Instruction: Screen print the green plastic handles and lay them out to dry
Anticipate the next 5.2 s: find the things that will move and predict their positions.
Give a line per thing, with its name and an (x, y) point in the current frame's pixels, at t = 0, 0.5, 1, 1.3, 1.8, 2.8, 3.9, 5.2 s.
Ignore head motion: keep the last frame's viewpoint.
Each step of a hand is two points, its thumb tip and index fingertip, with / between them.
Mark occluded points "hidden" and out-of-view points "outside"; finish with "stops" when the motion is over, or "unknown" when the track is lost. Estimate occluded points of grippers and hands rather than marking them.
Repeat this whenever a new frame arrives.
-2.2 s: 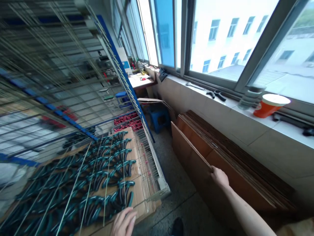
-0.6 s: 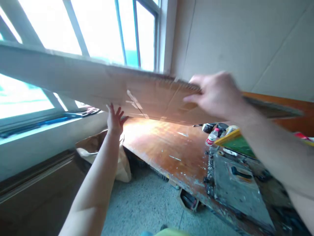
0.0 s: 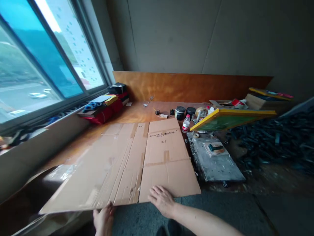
flattened cardboard sheet: (129, 161) (136, 151) (162, 149) stops
screen printing frame: (231, 119) (231, 119) (231, 119) (240, 117) (224, 153) (214, 156) (213, 155) (194, 123)
small squeegee: hidden hidden hidden hidden (219, 129) (217, 138) (220, 126) hidden
right hand: (152, 204)/(148, 198) (180, 192)/(175, 183) (214, 155)/(209, 147) (218, 151)/(213, 145) (214, 134)/(210, 129) (214, 143)/(212, 142) (217, 126)/(215, 121) (243, 159)/(239, 158)

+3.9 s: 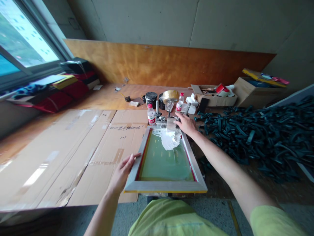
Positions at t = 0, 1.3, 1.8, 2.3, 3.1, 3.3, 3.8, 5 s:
screen printing frame: (166, 157) (161, 114) (167, 114) (166, 150) (165, 158) (165, 159) (166, 148) (157, 115)
small squeegee: (171, 125) hidden hidden (172, 122) (176, 144) (171, 148) (173, 121) (173, 121)
green plastic handle: hidden hidden (171, 145) hidden hidden hidden hidden (118, 170)
right hand: (177, 122)/(177, 115) (207, 158)/(203, 158) (173, 149)/(171, 150) unknown

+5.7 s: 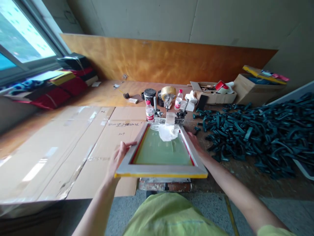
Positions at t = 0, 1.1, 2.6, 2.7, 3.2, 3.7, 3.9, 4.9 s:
screen printing frame: (162, 148) (163, 155) (153, 111) (153, 111) (161, 117) (162, 155) stops
small squeegee: (170, 119) (170, 143) hidden hidden hidden (167, 124) (168, 132) (168, 120)
green plastic handle: hidden hidden hidden (206, 140) (169, 143) hidden hidden hidden
left hand: (127, 144)/(136, 143) (140, 160)/(139, 155) (113, 171)/(111, 182) (118, 167)/(112, 179) (124, 112)/(133, 120) (141, 158)/(138, 152) (141, 158)/(140, 154) (131, 147)/(137, 145)
right hand: (184, 135)/(180, 135) (172, 143)/(168, 143) (212, 147)/(207, 147) (206, 145)/(202, 142) (172, 147)/(167, 145) (170, 128)/(166, 122) (170, 136)/(168, 136) (172, 119)/(170, 108)

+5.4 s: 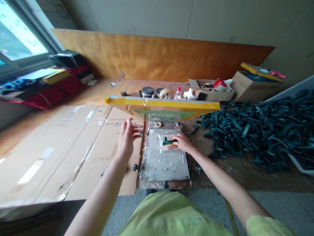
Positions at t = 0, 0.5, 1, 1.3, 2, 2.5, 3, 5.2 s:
screen printing frame: (163, 109) (163, 109) (163, 109) (163, 109) (161, 154) (162, 154) (161, 155) (177, 108)
small squeegee: hidden hidden hidden hidden (166, 122) (169, 141) (169, 139) hidden
green plastic handle: (168, 142) (104, 181) (105, 178) (104, 178) (102, 180) stops
green plastic handle: hidden (189, 133) (196, 127) (169, 141) hidden hidden hidden (99, 187)
left hand: (133, 123)/(140, 124) (109, 179)/(118, 182) (109, 166)/(112, 175) (117, 126)/(124, 127) (138, 155)/(136, 149) (139, 156)/(139, 152) (139, 155)/(137, 151) (104, 180)/(105, 185)
right hand: (173, 144)/(171, 140) (192, 134)/(186, 131) (193, 130)/(194, 128) (172, 143)/(170, 141) (174, 126)/(173, 119) (174, 140)/(170, 143) (170, 141)/(167, 140) unknown

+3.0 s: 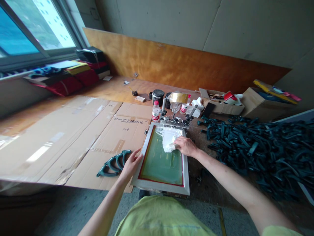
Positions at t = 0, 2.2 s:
screen printing frame: (163, 158) (186, 114)
left hand: (143, 154)/(141, 149) (105, 172)/(105, 178)

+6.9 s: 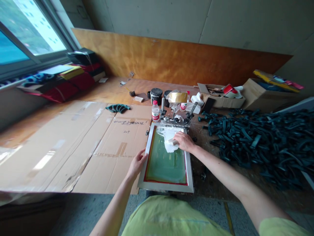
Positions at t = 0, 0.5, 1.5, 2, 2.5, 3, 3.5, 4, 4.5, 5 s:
screen printing frame: (167, 157) (170, 158) (180, 116) (180, 116) (174, 148) (168, 157) (168, 157) (170, 158) (177, 115) (177, 115)
small squeegee: (174, 140) (174, 123) hidden hidden (174, 119) (173, 131) (175, 141) (175, 123) hidden hidden
green plastic handle: hidden hidden (209, 169) (178, 148) hidden hidden hidden hidden (174, 144) (121, 163)
left hand: (147, 154)/(147, 150) (144, 147)/(146, 145) (134, 157)/(134, 166) (134, 124)/(138, 126) (136, 138)/(144, 139) (147, 158)/(145, 152) (147, 158)/(145, 153) (142, 150)/(145, 148) (147, 129)/(152, 131) (126, 161)/(129, 172)
right hand: (178, 143)/(175, 144) (178, 122)/(177, 114) (213, 168)/(205, 161) (185, 150)/(180, 147) (188, 143)/(184, 144) (175, 135)/(173, 134) (180, 143)/(175, 145) (178, 124)/(177, 114) (177, 148)/(176, 145) (207, 163)/(197, 157)

